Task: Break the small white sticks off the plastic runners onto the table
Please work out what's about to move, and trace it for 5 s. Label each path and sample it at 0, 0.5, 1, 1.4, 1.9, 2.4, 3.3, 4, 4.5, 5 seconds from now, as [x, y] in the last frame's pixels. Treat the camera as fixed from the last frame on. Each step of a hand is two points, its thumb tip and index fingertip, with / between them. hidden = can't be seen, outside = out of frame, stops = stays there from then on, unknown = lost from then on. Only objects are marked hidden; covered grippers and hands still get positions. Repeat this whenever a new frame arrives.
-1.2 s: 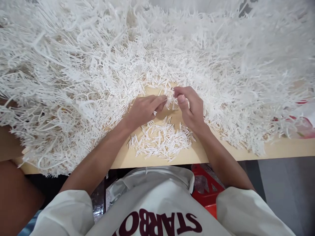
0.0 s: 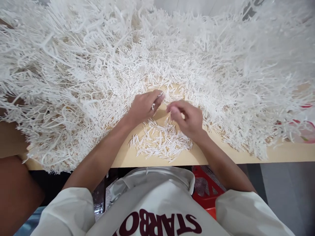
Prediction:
white plastic runner with sticks: [160, 100] [165, 109] [156, 100] [163, 109] [156, 104] [164, 106] [157, 100] [157, 94] [158, 93] [158, 88]
left hand: [161, 98]/[159, 99] [164, 107]/[164, 107] [156, 96]/[156, 97] [155, 107]/[161, 107] [154, 101]/[157, 102] [165, 106]/[161, 109] [161, 92]/[158, 99] [157, 84]/[158, 90] [147, 79]/[159, 81] [156, 90]/[152, 77]
right hand: [171, 111]/[167, 111] [168, 112]/[172, 116] [173, 116]/[172, 121] [164, 111]/[166, 109] [170, 123]/[172, 127] [166, 110]/[169, 114] [166, 110]/[174, 113] [169, 109]/[171, 112] [165, 106]/[171, 97] [176, 98]/[176, 91]

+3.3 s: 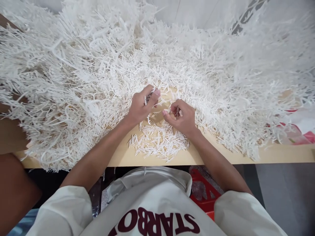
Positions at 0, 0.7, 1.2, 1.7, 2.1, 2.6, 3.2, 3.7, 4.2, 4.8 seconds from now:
white plastic runner with sticks: [157, 101] [157, 96] [157, 95] [158, 91] [160, 92] [161, 93] [162, 89] [164, 90] [162, 94] hidden
left hand: [160, 93]/[158, 100] [156, 86]/[158, 92] [148, 82]/[158, 84] [156, 92]/[152, 80] [159, 92]/[154, 88] [154, 92]/[153, 90] [140, 81]/[145, 82] [137, 81]/[149, 82] [154, 93]/[153, 88] [151, 93]/[157, 93]
right hand: [164, 111]/[172, 114] [168, 109]/[170, 113] [164, 107]/[169, 98] [174, 100]/[175, 93] [182, 98]/[184, 92] [182, 94]/[183, 93] [188, 94]/[185, 88] [190, 97]/[191, 91] [187, 101]/[183, 97] [175, 106]/[168, 105]

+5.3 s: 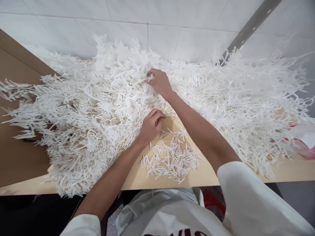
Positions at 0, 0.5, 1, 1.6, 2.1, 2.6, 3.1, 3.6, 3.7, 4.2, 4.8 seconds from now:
white plastic runner with sticks: [143, 77] [169, 93] [172, 116] [165, 116] [167, 118] stops
left hand: [159, 118]/[165, 119] [157, 110]/[150, 97] [170, 126]/[173, 116] [160, 120]/[166, 113] [174, 127]/[169, 118] [176, 132]/[173, 125] [165, 128]/[175, 119] [173, 129]/[174, 121] [172, 127]/[172, 120] [169, 125]/[171, 120] [173, 130]/[173, 124]
right hand: [144, 80]/[147, 74] [188, 129]/[186, 128] [186, 133]/[186, 130] [179, 123]/[178, 122] [184, 126]/[184, 126] [180, 128]/[181, 127] [179, 125]/[178, 123] [183, 129]/[177, 126] [185, 129]/[176, 125] [179, 129]/[176, 123] [178, 125]/[181, 121]

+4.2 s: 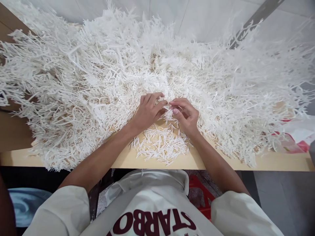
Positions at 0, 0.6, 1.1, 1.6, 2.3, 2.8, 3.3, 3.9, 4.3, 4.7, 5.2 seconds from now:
white plastic runner with sticks: [161, 100] [161, 101] [162, 100] [160, 100] [155, 92] [160, 99] [160, 99] [160, 100] [160, 99] [161, 99] [157, 94]
left hand: [164, 108]/[166, 103] [167, 113]/[167, 106] [162, 108]/[167, 104] [163, 111]/[163, 107] [153, 96]/[152, 97] [163, 112]/[161, 113] [161, 111]/[157, 116] [166, 114]/[161, 114] [165, 112]/[161, 111] [166, 113]/[164, 112] [160, 106]/[157, 102]
right hand: [173, 112]/[171, 104] [172, 107]/[176, 103] [171, 107]/[172, 106] [170, 113]/[172, 118] [159, 138]/[158, 141] [170, 112]/[171, 108] [166, 120]/[174, 127] [173, 111]/[173, 106] [169, 114]/[172, 119] [171, 116]/[173, 122] [170, 122]/[169, 125]

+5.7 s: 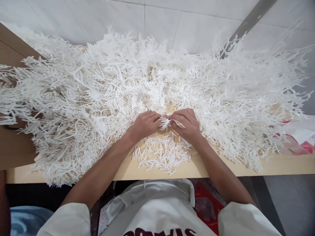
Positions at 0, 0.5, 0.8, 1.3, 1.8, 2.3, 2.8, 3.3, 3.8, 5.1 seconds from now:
white plastic runner with sticks: [158, 109] [159, 110] [159, 110] [158, 107] [159, 111] [154, 105] [156, 109] stops
left hand: [162, 120]/[161, 121] [161, 120]/[162, 119] [160, 121]/[161, 123] [164, 121]/[161, 118] [161, 120]/[161, 123] [155, 113]/[157, 105] [162, 120]/[165, 116] [164, 120]/[161, 121] stops
right hand: [171, 121]/[169, 117] [169, 123]/[170, 127] [169, 126]/[172, 132] [170, 120]/[170, 123] [168, 128]/[170, 132] [175, 116]/[172, 116] [168, 119]/[168, 118] [172, 123]/[174, 129] [170, 130]/[176, 136] [167, 125]/[167, 120]

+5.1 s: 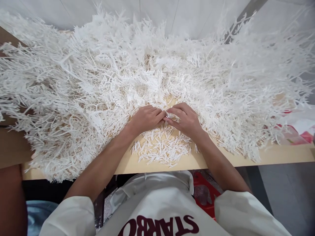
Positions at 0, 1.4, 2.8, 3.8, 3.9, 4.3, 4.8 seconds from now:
left hand: [165, 116]/[160, 116] [164, 114]/[162, 113] [161, 109]/[159, 110] [164, 114]/[162, 115] [164, 115]/[161, 117] [165, 117]/[162, 120] [160, 110]/[159, 108]
right hand: [167, 119]/[167, 113] [167, 116]/[169, 111] [164, 134]/[164, 136] [172, 114]/[173, 119] [172, 116]/[174, 121] [173, 123]/[176, 126] [172, 115]/[167, 109]

